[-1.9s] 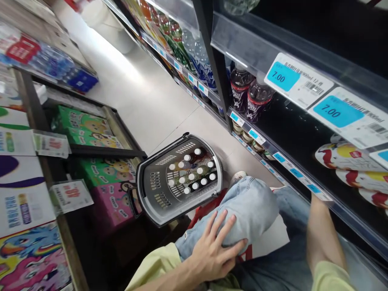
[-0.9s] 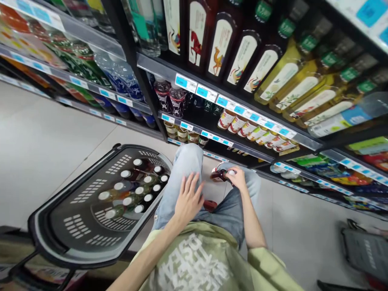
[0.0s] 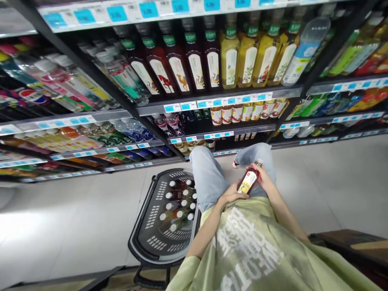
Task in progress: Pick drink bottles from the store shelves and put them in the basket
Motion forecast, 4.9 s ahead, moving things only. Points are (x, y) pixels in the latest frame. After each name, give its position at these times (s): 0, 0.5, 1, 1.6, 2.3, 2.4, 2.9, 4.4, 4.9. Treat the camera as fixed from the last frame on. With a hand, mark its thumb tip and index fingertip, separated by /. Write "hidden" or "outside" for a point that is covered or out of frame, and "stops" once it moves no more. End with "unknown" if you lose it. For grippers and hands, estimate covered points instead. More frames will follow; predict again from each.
dark tea bottle with green neck band: (249, 180) (247, 178) (249, 181) (248, 177) (250, 184) (245, 186) (196, 201) (188, 227) (191, 229)
left hand: (249, 198)/(246, 185) (247, 196)/(241, 176) (241, 181)/(247, 181) (249, 190)/(242, 175) (245, 188)/(246, 178) (242, 188)/(243, 176) (200, 201)/(194, 196) (193, 228)/(189, 226) (194, 225)/(191, 225)
right hand: (252, 165)/(252, 167) (255, 160)/(253, 165) (255, 163)/(256, 165) (252, 163)/(253, 164) (256, 164)/(253, 165) (245, 169)/(244, 162) (196, 209)/(191, 182) (214, 194)/(212, 196) (213, 193)/(211, 196)

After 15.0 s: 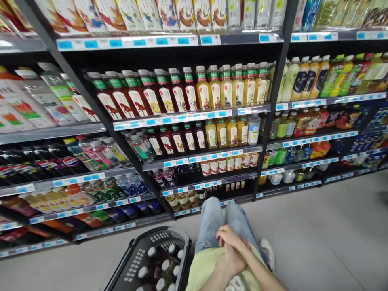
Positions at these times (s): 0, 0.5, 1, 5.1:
left hand: (231, 228)/(238, 236) (243, 239)/(248, 237) (197, 236)/(200, 229) outside

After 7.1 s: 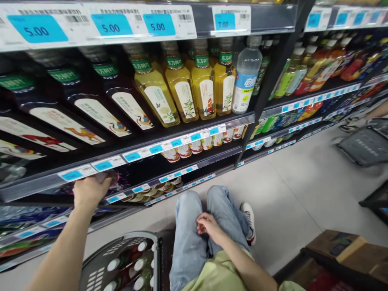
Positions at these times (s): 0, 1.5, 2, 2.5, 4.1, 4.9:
purple-label sports drink bottle: hidden (214, 228) (215, 222) (209, 225) (220, 235) (216, 232)

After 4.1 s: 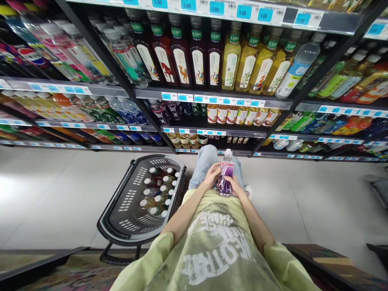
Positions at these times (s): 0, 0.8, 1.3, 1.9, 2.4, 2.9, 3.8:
purple-label sports drink bottle: (226, 175) (224, 172) (220, 172) (223, 175) (204, 182) (198, 185) (133, 219)
left hand: (222, 169)/(222, 164) (226, 173)/(224, 166) (224, 174)/(222, 170) (225, 175)/(226, 171) (196, 172)/(195, 171) (187, 173)/(180, 176) (130, 215)/(124, 215)

